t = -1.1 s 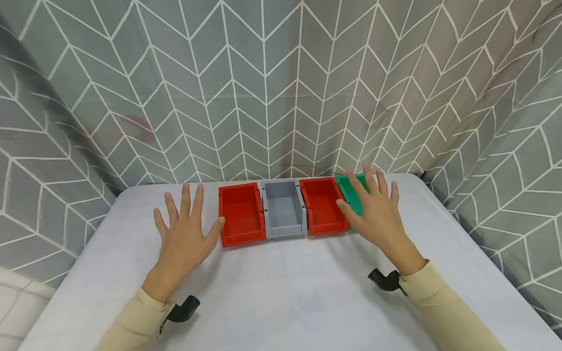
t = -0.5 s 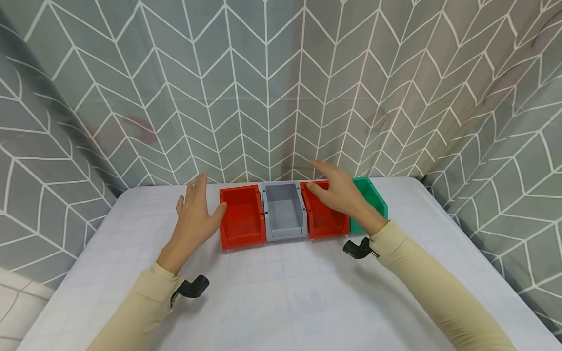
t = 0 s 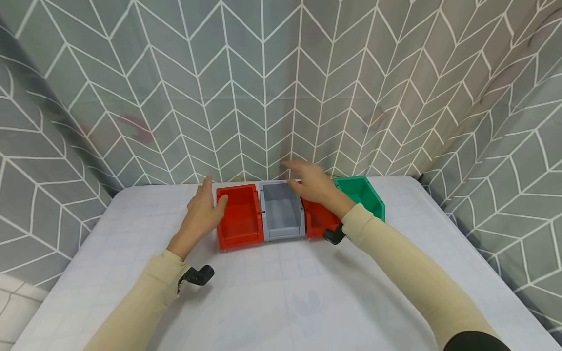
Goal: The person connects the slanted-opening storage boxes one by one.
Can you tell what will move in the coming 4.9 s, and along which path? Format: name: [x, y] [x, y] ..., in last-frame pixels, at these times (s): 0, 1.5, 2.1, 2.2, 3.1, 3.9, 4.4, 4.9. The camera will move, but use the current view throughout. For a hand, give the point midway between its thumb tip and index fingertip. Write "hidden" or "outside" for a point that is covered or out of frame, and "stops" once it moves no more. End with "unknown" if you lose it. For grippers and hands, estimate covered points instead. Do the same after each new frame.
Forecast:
red storage box: [240, 215] [227, 215] [225, 233] [225, 237] [227, 262] [244, 295] [247, 297] [247, 298]
gray storage box: [282, 210] [280, 203] [292, 214] [295, 217] [308, 240] [315, 271] [315, 284] [310, 283]
left hand: [213, 187] [203, 188] [203, 200] [202, 202] [203, 225] [222, 260] [228, 264] [229, 263]
right hand: [284, 172] [278, 174] [289, 179] [291, 180] [302, 195] [306, 222] [307, 234] [303, 237]

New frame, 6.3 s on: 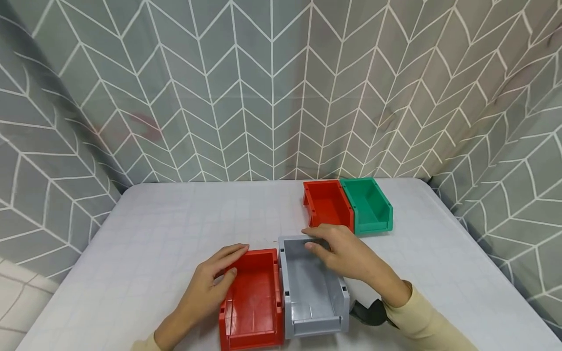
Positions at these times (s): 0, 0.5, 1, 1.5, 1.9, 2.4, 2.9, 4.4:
right hand: [302, 244] [281, 272] [276, 277] [276, 278] [275, 279] [275, 279] [275, 280] [274, 284]

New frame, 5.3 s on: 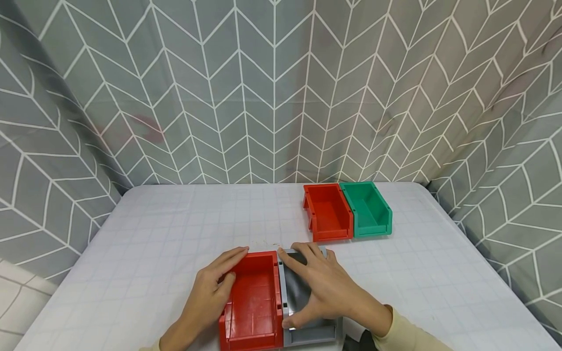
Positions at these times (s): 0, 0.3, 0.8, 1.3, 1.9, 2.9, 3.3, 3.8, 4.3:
red storage box: [252, 300] [252, 300] [247, 299] [232, 297] [230, 297] [227, 295] stops
gray storage box: [309, 295] [309, 297] [303, 296] [290, 293] [289, 292] [286, 289] stops
red storage box: [328, 212] [328, 212] [328, 212] [328, 212] [328, 214] [337, 220] [345, 235] [349, 252] [347, 264]
left hand: [238, 262] [238, 262] [234, 269] [222, 266] [221, 266] [217, 263] [216, 263] [216, 263] [212, 259]
right hand: [276, 287] [275, 288] [273, 281] [320, 189] [323, 189] [328, 190] [337, 198] [340, 211] [337, 223]

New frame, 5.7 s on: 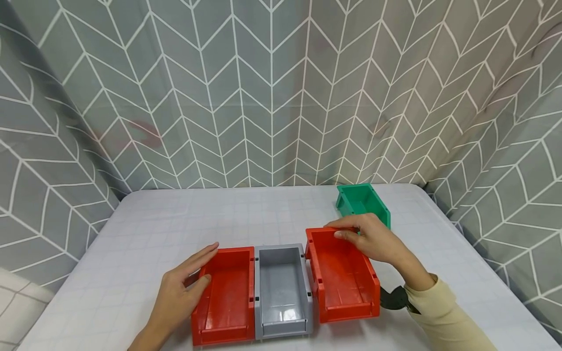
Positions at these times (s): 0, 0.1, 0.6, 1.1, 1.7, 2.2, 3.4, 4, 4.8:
red storage box: [342, 274] [342, 274] [340, 276] [340, 277] [340, 278] [339, 278] [339, 280] [339, 281] [336, 285]
right hand: [331, 233] [331, 234] [329, 238] [323, 246] [310, 265] [307, 266] [307, 270] [306, 272] [305, 277]

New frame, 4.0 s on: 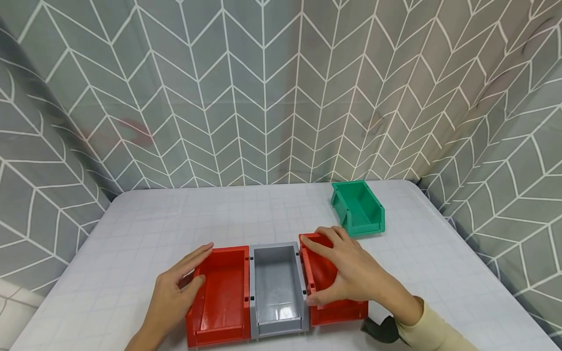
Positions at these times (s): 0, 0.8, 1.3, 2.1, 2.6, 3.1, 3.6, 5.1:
red storage box: [220, 296] [219, 296] [220, 296] [215, 296] [205, 296] stops
gray storage box: [278, 289] [278, 289] [278, 289] [274, 288] [264, 288] stops
red storage box: [334, 279] [332, 282] [331, 284] [327, 282] [317, 282] stops
left hand: [206, 263] [207, 262] [207, 263] [202, 263] [192, 262] [190, 262] stops
right hand: [300, 270] [300, 275] [299, 277] [325, 232] [353, 188] [360, 190] [364, 196] [374, 191]

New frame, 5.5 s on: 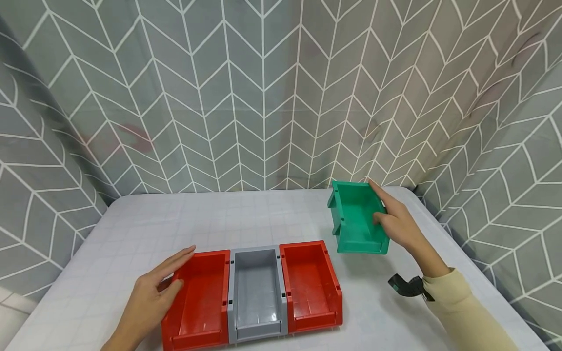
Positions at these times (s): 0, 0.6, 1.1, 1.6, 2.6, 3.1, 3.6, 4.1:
red storage box: [198, 300] [197, 300] [197, 299] [197, 290] [197, 286] stops
gray storage box: [258, 292] [258, 292] [257, 291] [255, 283] [253, 279] stops
red storage box: [311, 286] [311, 286] [311, 285] [307, 277] [304, 272] stops
green storage box: [359, 217] [362, 231] [363, 240] [362, 241] [356, 247] [356, 251] [355, 255] [356, 256]
left hand: [187, 265] [188, 266] [188, 262] [183, 256] stops
right hand: [375, 198] [379, 209] [379, 216] [379, 216] [370, 224] [368, 228] [364, 230] [346, 222]

